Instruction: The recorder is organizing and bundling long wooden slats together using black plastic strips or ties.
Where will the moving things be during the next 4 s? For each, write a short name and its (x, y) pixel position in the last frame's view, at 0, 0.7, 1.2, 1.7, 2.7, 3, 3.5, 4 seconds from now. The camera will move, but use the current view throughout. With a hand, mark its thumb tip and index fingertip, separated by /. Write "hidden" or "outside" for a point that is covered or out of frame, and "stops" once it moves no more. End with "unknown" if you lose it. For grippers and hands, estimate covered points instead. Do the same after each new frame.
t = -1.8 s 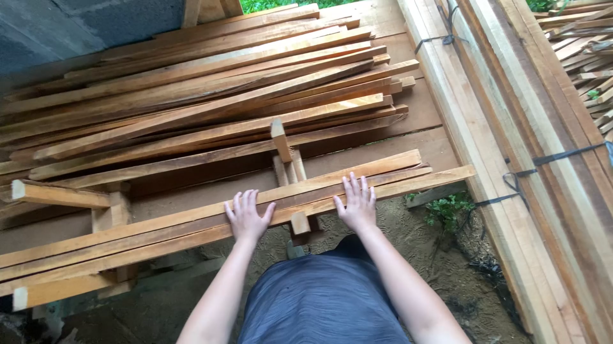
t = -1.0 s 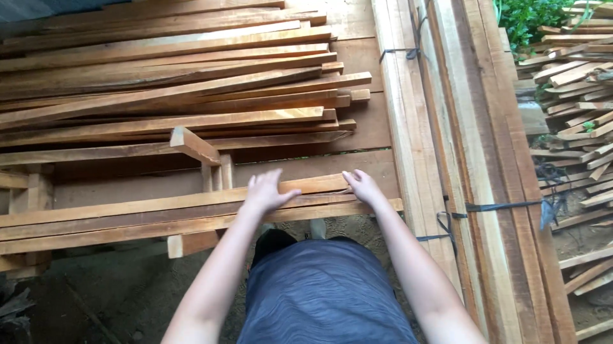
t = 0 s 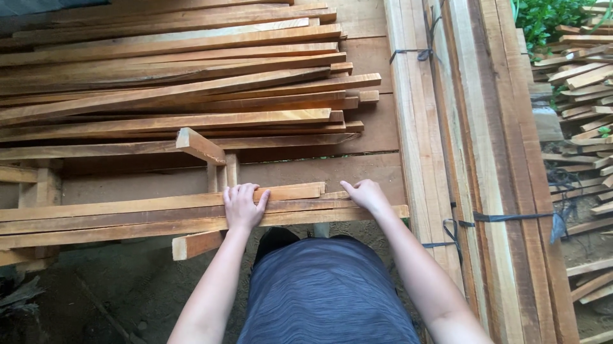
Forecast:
right hand: (339, 184)/(349, 198) (324, 165)/(329, 179) (304, 176)/(320, 191) (354, 198)/(357, 201) (319, 203)/(323, 203) (318, 205)/(321, 197) (386, 182)/(389, 183) (348, 179)/(350, 178)

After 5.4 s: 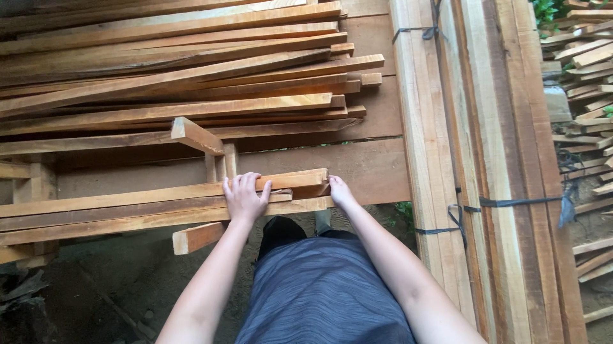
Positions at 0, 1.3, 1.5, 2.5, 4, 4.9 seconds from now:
bundle of long wooden slats: (155, 206) (162, 207) (166, 206) (153, 209) (150, 208) (142, 206)
left hand: (270, 183)/(259, 176) (268, 182)/(256, 176) (268, 183)/(257, 177) (269, 183)/(259, 174) (275, 202)/(262, 175) (276, 202)/(264, 172)
right hand: (332, 179)/(327, 177) (344, 209)/(345, 194) (331, 209)/(332, 195) (333, 167)/(330, 184) (326, 168)/(328, 172) (271, 196)/(290, 198)

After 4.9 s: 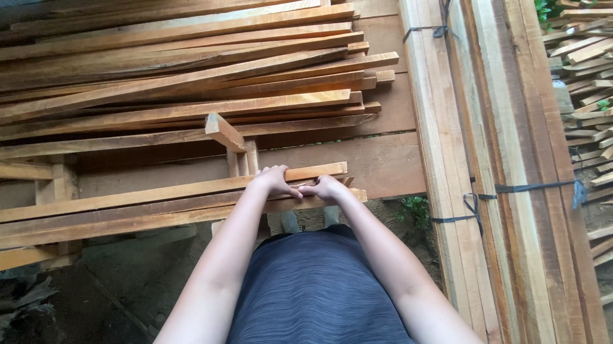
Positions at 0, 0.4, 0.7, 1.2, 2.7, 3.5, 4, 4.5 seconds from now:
left hand: (302, 199)/(286, 170) (305, 199)/(287, 169) (305, 209)/(286, 171) (308, 204)/(287, 173) (307, 199)/(287, 170) (307, 199)/(288, 169) (304, 201)/(287, 170) (304, 184)/(290, 170)
right hand: (297, 193)/(314, 195) (328, 190)/(339, 189) (366, 163)/(366, 162) (381, 143)/(357, 143) (346, 145)/(344, 161) (349, 173)/(350, 176) (313, 194)/(315, 185) (347, 160)/(348, 160)

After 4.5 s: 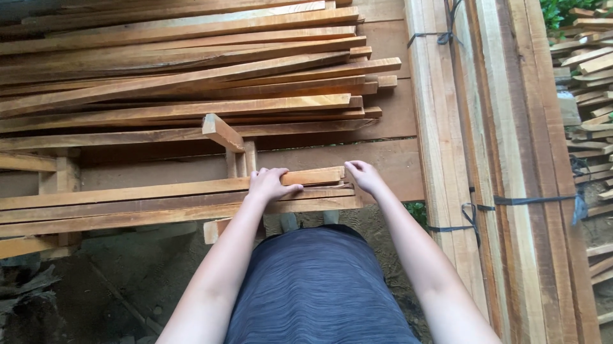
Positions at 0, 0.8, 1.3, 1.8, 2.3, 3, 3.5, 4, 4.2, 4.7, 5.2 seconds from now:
bundle of long wooden slats: (172, 203) (183, 204) (179, 207) (178, 203) (180, 201) (182, 202) (177, 203) (182, 204) (180, 204) (136, 208) (119, 208)
left hand: (301, 187)/(288, 172) (325, 214)/(315, 171) (316, 196)/(301, 173) (319, 186)/(312, 177) (314, 218)/(312, 172) (309, 216)/(313, 169) (308, 216)/(311, 170) (308, 217)/(309, 172) (318, 219)/(310, 171) (217, 172)/(208, 163) (171, 192)/(170, 191)
right hand: (346, 164)/(347, 164) (363, 140)/(349, 154) (355, 137)/(333, 153) (349, 141)/(332, 157) (362, 143)/(341, 156) (363, 163)/(342, 174) (355, 165)/(344, 176) (335, 166)/(341, 172) (333, 169)/(335, 174) (251, 184)/(262, 172) (233, 187)/(249, 180)

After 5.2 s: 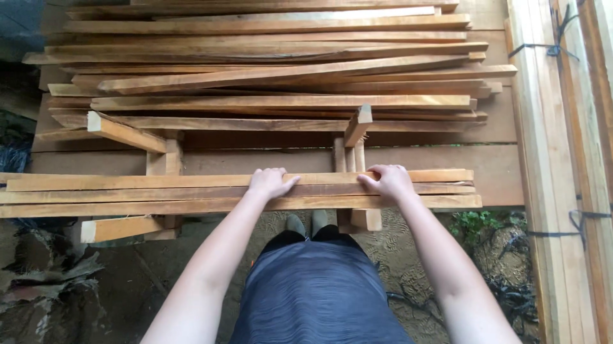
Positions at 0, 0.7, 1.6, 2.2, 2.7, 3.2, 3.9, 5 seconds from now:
bundle of long wooden slats: (244, 191) (233, 189) (227, 186) (217, 190) (237, 192) (243, 177) (231, 159) (187, 149)
left hand: (295, 178)/(285, 179) (253, 204)/(240, 172) (202, 205)/(202, 221) (193, 185)/(213, 194) (185, 193)/(201, 202) (185, 172)/(202, 180) (182, 156)/(200, 170) (29, 163)/(31, 152)
right hand: (360, 178)/(369, 173) (226, 165)/(249, 172) (220, 191)/(247, 178) (213, 180)/(217, 169) (295, 187)/(296, 213) (336, 170)/(330, 170) (254, 176)/(261, 170) (120, 178)/(111, 161)

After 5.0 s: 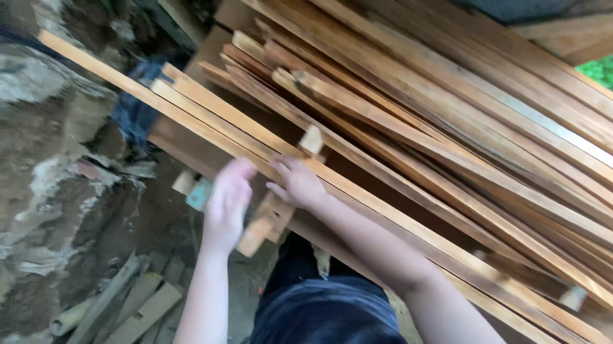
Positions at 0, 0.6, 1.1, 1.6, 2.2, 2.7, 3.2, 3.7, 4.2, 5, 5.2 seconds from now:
bundle of long wooden slats: (350, 203) (305, 183) (308, 181) (301, 173) (335, 203) (356, 215) (365, 224) (380, 239) (384, 239) (323, 205) (318, 201)
left hand: (248, 182)/(248, 162) (212, 125)/(234, 142) (209, 115)/(221, 147) (205, 122)/(215, 140) (204, 222)/(217, 235) (343, 227)/(314, 227) (332, 200)/(325, 204) (352, 218)/(345, 218) (335, 240)/(329, 234) (251, 155)/(251, 166) (252, 152)/(248, 167)
right hand: (271, 187)/(272, 165) (231, 133)/(262, 139) (230, 125)/(247, 129) (222, 122)/(239, 129) (313, 218)/(314, 194) (356, 226)/(369, 206) (351, 219)/(358, 210) (372, 230)/(377, 225) (365, 228)/(369, 209) (239, 149)/(266, 152) (227, 145)/(257, 150)

